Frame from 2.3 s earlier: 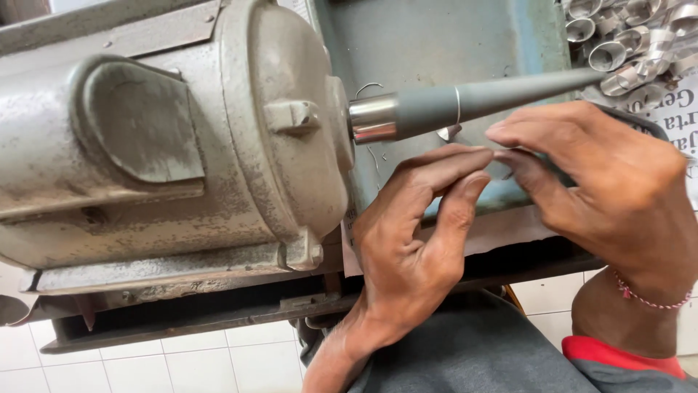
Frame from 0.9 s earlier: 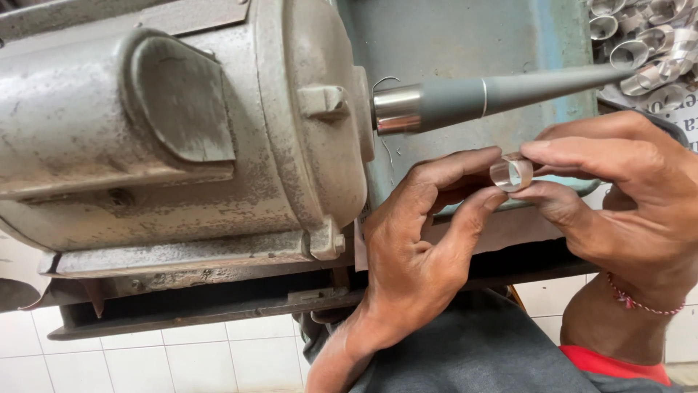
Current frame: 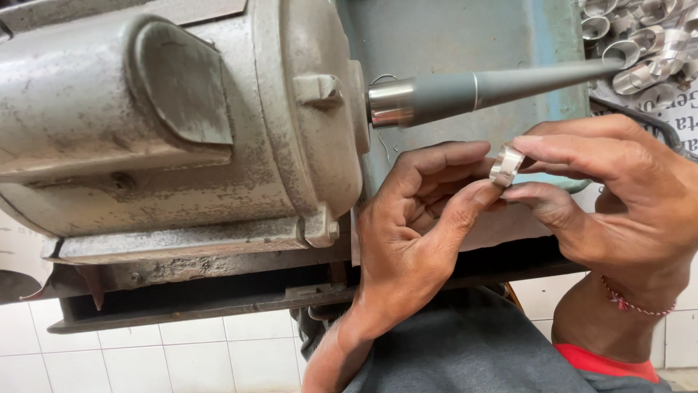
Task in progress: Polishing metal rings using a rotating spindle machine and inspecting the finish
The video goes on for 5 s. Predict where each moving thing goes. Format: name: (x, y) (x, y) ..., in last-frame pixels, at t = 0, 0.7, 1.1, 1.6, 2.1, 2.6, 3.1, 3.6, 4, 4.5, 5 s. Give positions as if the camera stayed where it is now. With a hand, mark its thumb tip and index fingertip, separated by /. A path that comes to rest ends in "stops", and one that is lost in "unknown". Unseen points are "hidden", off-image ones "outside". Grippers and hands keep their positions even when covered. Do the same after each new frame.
wide silver ring: (506, 166) (523, 161) (571, 149) (629, 95) (579, 87) (551, 93) (545, 91) (540, 93) stops
left hand: (489, 187)/(479, 152) (494, 184)/(495, 165) (500, 184)/(500, 162) (521, 179)/(526, 157) (516, 179)/(525, 161) (511, 177)/(517, 152) (511, 179)/(520, 157) (511, 181)/(521, 159) (510, 184)/(521, 162) stops
right hand: (512, 189)/(535, 139) (517, 179)/(548, 133) (562, 171)/(600, 124) (619, 107)/(656, 70) (563, 99)/(600, 56) (534, 101)/(561, 62) (528, 104)/(559, 60) (521, 109)/(551, 63) (520, 107)/(542, 71) (528, 112)/(542, 68) (524, 107)/(547, 68)

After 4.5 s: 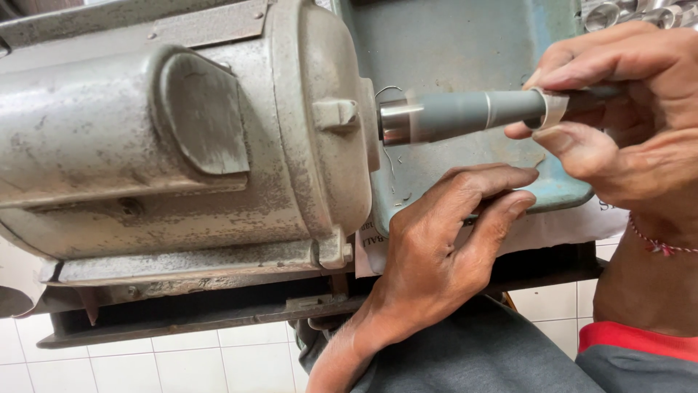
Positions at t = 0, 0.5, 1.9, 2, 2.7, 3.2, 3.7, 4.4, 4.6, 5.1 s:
wide silver ring: (550, 108) (547, 109) (549, 110) (551, 108) (551, 112) (549, 109) (554, 109) (557, 110) (563, 104) (619, 90)
right hand: (535, 125)/(549, 83) (531, 120)/(555, 83) (534, 121)/(553, 80) (534, 122)/(564, 77) (535, 127)/(567, 76) (533, 119)/(549, 84) (538, 125)/(556, 81) (539, 126)/(573, 78) (546, 124)/(579, 76) (612, 104)/(638, 61)

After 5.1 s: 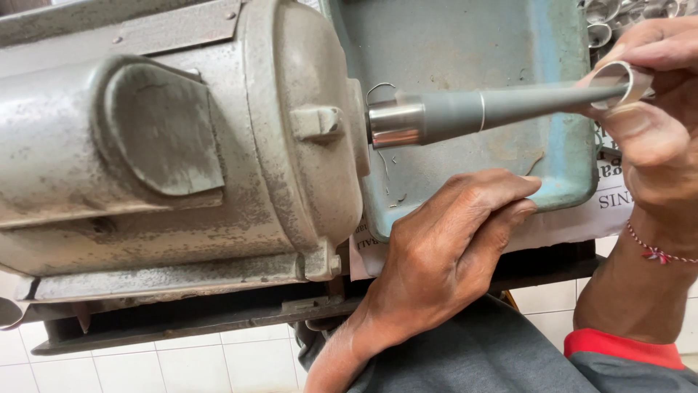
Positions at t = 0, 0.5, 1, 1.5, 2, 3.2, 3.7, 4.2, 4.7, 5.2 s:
wide silver ring: (619, 86) (675, 89) (663, 106) (655, 95) (605, 102) (558, 108) (561, 107) (564, 110) (573, 112) (670, 121)
right hand: (612, 101)/(639, 56) (665, 112)/(692, 51) (653, 125)/(694, 79) (624, 115)/(680, 65) (592, 108)/(608, 82) (533, 129)/(582, 91) (533, 130)/(591, 86) (531, 129)/(593, 99) (540, 135)/(601, 94) (656, 144)/(651, 120)

